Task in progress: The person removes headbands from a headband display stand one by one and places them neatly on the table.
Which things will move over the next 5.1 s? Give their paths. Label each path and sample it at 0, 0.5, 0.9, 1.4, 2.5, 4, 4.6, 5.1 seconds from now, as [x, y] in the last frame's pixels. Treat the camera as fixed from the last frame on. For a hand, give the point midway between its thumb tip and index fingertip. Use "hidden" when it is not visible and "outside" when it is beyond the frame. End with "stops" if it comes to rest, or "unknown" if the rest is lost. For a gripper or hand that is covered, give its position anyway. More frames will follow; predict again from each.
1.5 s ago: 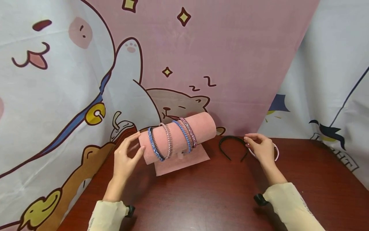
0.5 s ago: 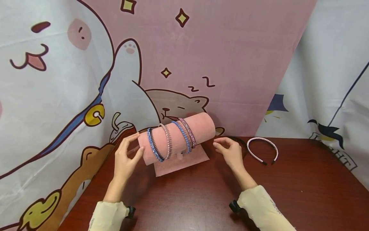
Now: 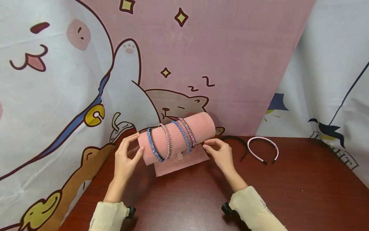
purple rhinestone headband: [189, 130] [189, 130] [189, 130] [192, 128] [202, 119] [242, 117] [270, 123] [284, 128]
right hand: [208, 144] [200, 147] [198, 147] [201, 146] [216, 137] [262, 133] [292, 138] [306, 145]

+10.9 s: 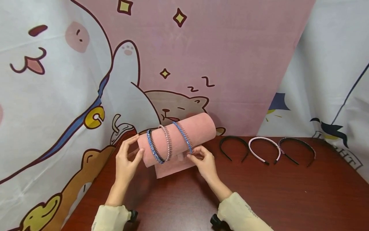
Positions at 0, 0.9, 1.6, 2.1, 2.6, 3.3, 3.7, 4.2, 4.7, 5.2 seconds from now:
blue striped headband: [184, 135] [195, 125] [198, 121] [202, 119] [205, 116] [214, 113] [217, 112] [227, 115] [235, 116] [247, 118]
right hand: [194, 154] [208, 144] [213, 141] [218, 138] [222, 136] [229, 132] [232, 131] [243, 133] [254, 135] [270, 138]

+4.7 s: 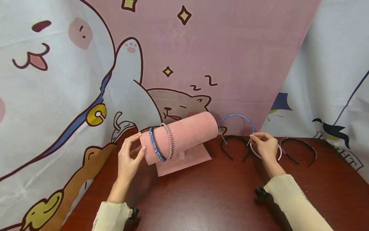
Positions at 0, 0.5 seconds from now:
blue striped headband: [237, 116] [250, 118]
right hand: [256, 135] [271, 138]

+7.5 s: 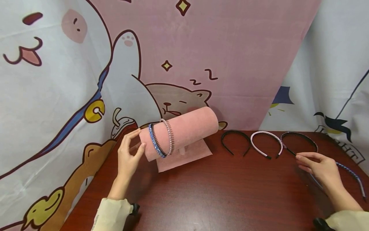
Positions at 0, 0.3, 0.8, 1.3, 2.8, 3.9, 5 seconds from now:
pink beaded headband: [171, 134] [171, 134] [171, 134] [171, 134] [171, 134] [186, 125] [188, 122]
right hand: [300, 156] [287, 155] [260, 152] [229, 150] [172, 155] [190, 148] [188, 147]

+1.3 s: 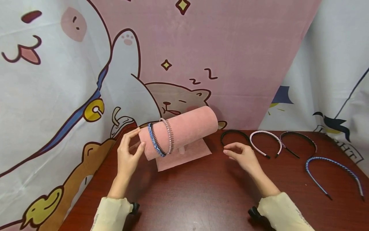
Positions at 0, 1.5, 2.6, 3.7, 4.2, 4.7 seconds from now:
pink beaded headband: [171, 133] [170, 133] [186, 124] [188, 121] [191, 117] [194, 115]
left hand: [146, 136] [145, 136] [146, 136] [147, 135] [157, 137] [157, 137]
right hand: [229, 149] [172, 154] [189, 148] [187, 147] [192, 142] [204, 139]

